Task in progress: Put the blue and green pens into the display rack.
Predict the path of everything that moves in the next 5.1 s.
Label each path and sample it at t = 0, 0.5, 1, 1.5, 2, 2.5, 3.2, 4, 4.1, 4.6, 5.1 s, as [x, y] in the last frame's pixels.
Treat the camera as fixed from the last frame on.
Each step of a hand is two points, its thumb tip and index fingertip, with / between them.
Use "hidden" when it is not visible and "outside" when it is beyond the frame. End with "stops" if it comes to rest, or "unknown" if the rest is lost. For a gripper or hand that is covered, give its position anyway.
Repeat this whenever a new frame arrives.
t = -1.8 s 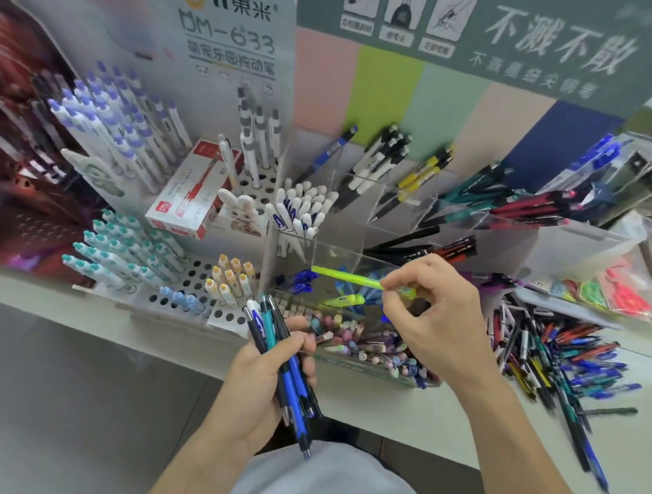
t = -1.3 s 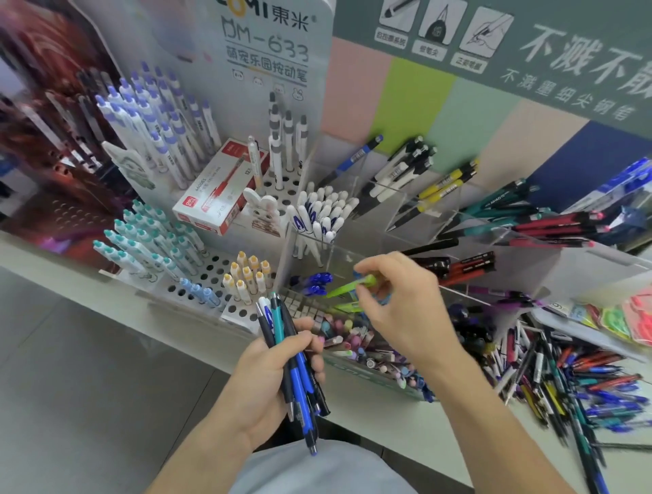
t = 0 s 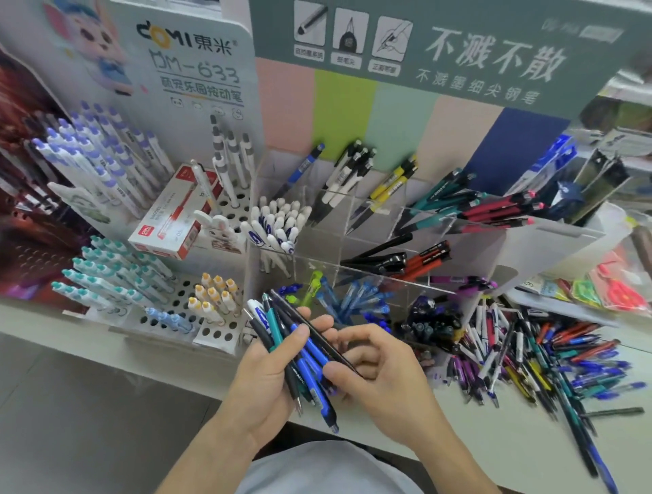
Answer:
bunch of assorted pens: [295, 354] [322, 353] [324, 355] [309, 335] [340, 346] [368, 367] [366, 392] [352, 368] [348, 364] [341, 330] [338, 338]
slim black pen: [318, 336] [344, 344] [369, 344] [392, 298] [383, 249] stops
pair of teal pens: hidden hidden hidden hidden hidden hidden [380, 393] [380, 368] [376, 365] [375, 335] [412, 313]
white pen with blue clip: [260, 316] [288, 315] [288, 317] [281, 299] [316, 302] [360, 314] [362, 343] [330, 324] [321, 322] [322, 309] [316, 303]
left hand: [305, 328]/[313, 308] [323, 315]/[335, 308] [321, 316]/[337, 320] [318, 290]/[330, 304] [361, 317]/[378, 306] [395, 340]/[401, 336] [362, 330]/[407, 359] [352, 321]/[368, 333] [349, 315]/[362, 325] [360, 294]/[360, 306] [366, 280]/[364, 305]
right hand: [323, 368]/[331, 339] [348, 364]/[356, 351] [376, 350]/[377, 343] [419, 307]/[420, 299] [411, 238]/[425, 220] [371, 301]/[375, 300] [379, 346]/[386, 339] [389, 401]/[389, 365] [388, 401]/[375, 358] [362, 362]/[365, 331] [422, 333]/[403, 310]

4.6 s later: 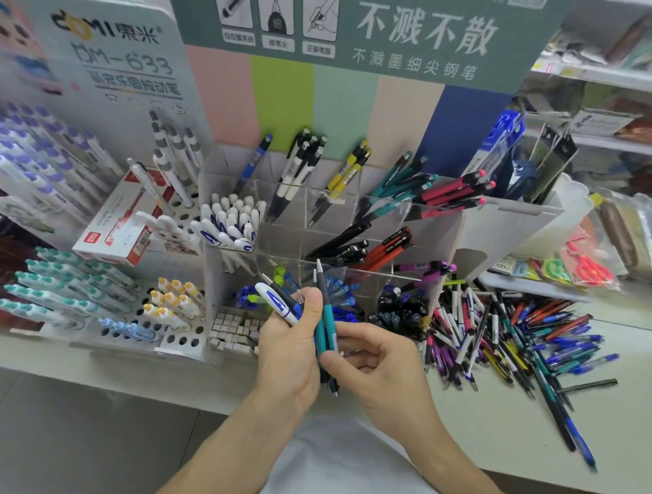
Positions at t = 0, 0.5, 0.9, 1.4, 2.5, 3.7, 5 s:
bunch of assorted pens: [301, 326] [291, 334] [307, 311] [309, 307] [302, 282] hidden hidden
pair of teal pens: [325, 328] [353, 301] [412, 216] [398, 142] [398, 142] [398, 142] hidden
bunch of blue and black pens: hidden hidden hidden hidden [317, 286] [356, 296] [239, 156]
white pen with blue clip: [280, 306] [267, 301] [275, 273] [272, 267] [286, 293] [294, 318] [275, 245]
left hand: [318, 287]/[321, 299] [313, 272]/[322, 298] [313, 246]/[336, 272] [306, 248]/[335, 255] [293, 249]/[320, 247] [313, 278]/[318, 295] [277, 255]/[264, 227]
right hand: [323, 357]/[323, 324] [379, 322]/[360, 300] [451, 231]/[445, 218] [404, 182]/[430, 137] [333, 305]/[338, 299] [366, 295]/[366, 281] [282, 215]/[283, 203]

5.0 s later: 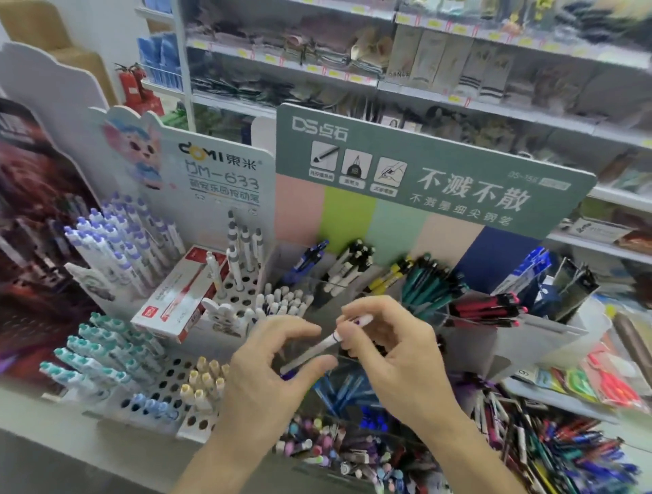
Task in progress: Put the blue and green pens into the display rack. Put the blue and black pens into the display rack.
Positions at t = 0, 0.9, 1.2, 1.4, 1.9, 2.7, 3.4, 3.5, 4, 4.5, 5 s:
white pen with blue clip: [326, 344] [326, 324] stops
bunch of blue, teal and black pens: hidden hidden hidden hidden hidden hidden [600, 481] [599, 477] [583, 479] outside outside
red pen: hidden hidden hidden hidden hidden hidden hidden hidden hidden [603, 467] [559, 457]
left hand: [335, 361]/[325, 332] [447, 480]/[449, 488] outside outside outside outside [584, 449]/[570, 439] [581, 451]/[568, 442] [601, 481]/[577, 478] [602, 493]/outside outside
right hand: [342, 323]/[345, 313] [532, 446]/[535, 436] outside outside outside [638, 491]/outside [594, 490]/outside [591, 483]/[609, 493] [600, 493]/outside outside outside

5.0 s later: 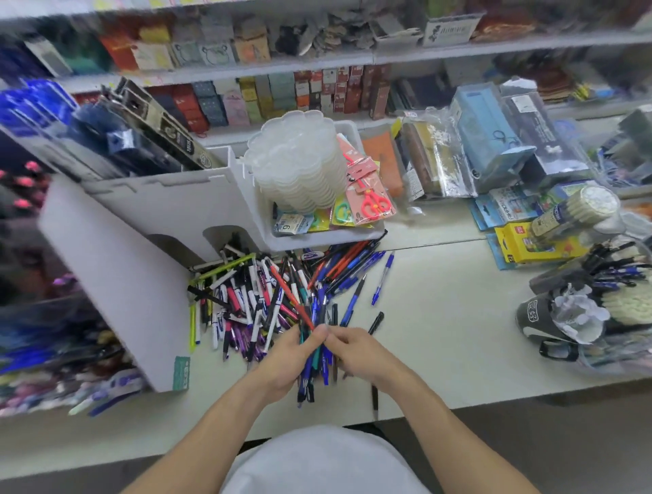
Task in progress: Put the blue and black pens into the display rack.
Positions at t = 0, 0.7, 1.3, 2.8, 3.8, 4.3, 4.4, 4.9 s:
bunch of blue, teal and black pens: [316, 346] [283, 356] [287, 364] [267, 377] [277, 381] [279, 378] [276, 383] [251, 376]
red pen: [291, 295] [269, 327] [270, 332] hidden hidden hidden hidden [291, 364]
teal pen with black grip: [375, 399] [375, 399] [303, 339] [292, 352] hidden hidden hidden hidden
bunch of teal pens: hidden hidden hidden hidden [305, 359] [304, 343] [317, 328] [352, 286]
black capped pen: [375, 324] [358, 347] [355, 358] stops
left hand: [326, 326]/[332, 331] [305, 353]/[299, 350] [306, 358]/[313, 347] [287, 367]/[294, 366] [293, 369]/[307, 365] [299, 369]/[309, 365] [299, 373]/[307, 371] [282, 356]/[266, 383]
right hand: [325, 331]/[313, 342] [360, 337]/[379, 342] [302, 349]/[310, 341] [310, 316]/[310, 307] [306, 330]/[292, 314] [304, 316]/[304, 316] [322, 305]/[321, 304] [383, 267]/[379, 264]

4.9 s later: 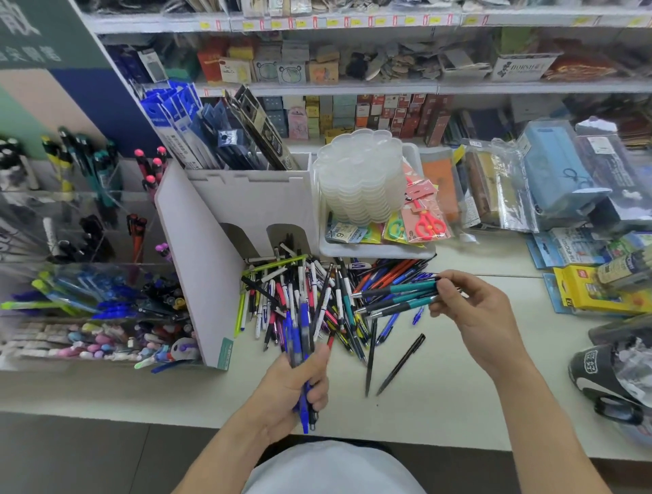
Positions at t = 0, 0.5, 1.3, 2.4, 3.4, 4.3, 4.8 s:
bunch of blue, teal and black pens: [301, 362] [183, 324] outside outside [41, 369] [23, 377] [39, 380]
bunch of teal pens: [402, 297] [284, 280] [39, 138] [59, 167] [71, 176] stops
pair of teal pens: hidden hidden hidden hidden [67, 371] [52, 365] [64, 357]
left hand: [332, 349]/[312, 372] [228, 294]/[222, 305] outside outside [58, 362]/[79, 340] [35, 376]/[74, 350] [61, 373]/[87, 347]
right hand: [440, 283]/[435, 280] [314, 262]/[312, 256] [1, 119]/outside [24, 155]/[32, 132] [68, 332]/[70, 306] [57, 319]/[56, 301] [71, 312]/[66, 303]

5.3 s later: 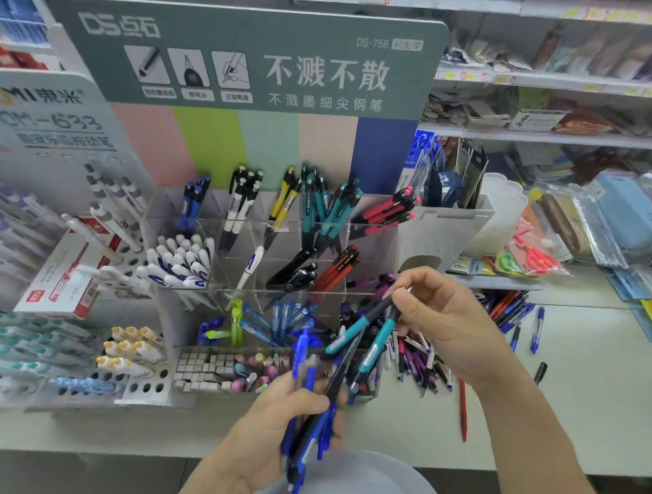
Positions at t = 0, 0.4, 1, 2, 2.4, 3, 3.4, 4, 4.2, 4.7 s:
bunch of blue, teal and black pens: [309, 407] [279, 382] [252, 352] [249, 308] [278, 311] [284, 327] stops
pair of teal pens: [365, 336] [364, 329] [327, 324] [356, 272] [362, 156] [348, 189] [320, 195] [326, 204] [326, 204] [310, 195]
left hand: [333, 418]/[348, 373] [317, 355]/[315, 368] [290, 334]/[295, 352] [273, 271]/[286, 263] [301, 274]/[316, 270] [310, 290]/[318, 290] [310, 292]/[317, 295] [299, 310]/[314, 288] [303, 311]/[319, 290] [300, 306]/[315, 282]
right hand: [396, 297]/[392, 297] [401, 293]/[396, 290] [356, 304]/[365, 304] [353, 262]/[336, 279] [344, 165]/[342, 155] [335, 179]/[361, 142] [308, 197]/[324, 163] [323, 205]/[335, 167] [330, 198]/[348, 169] [288, 214]/[308, 162]

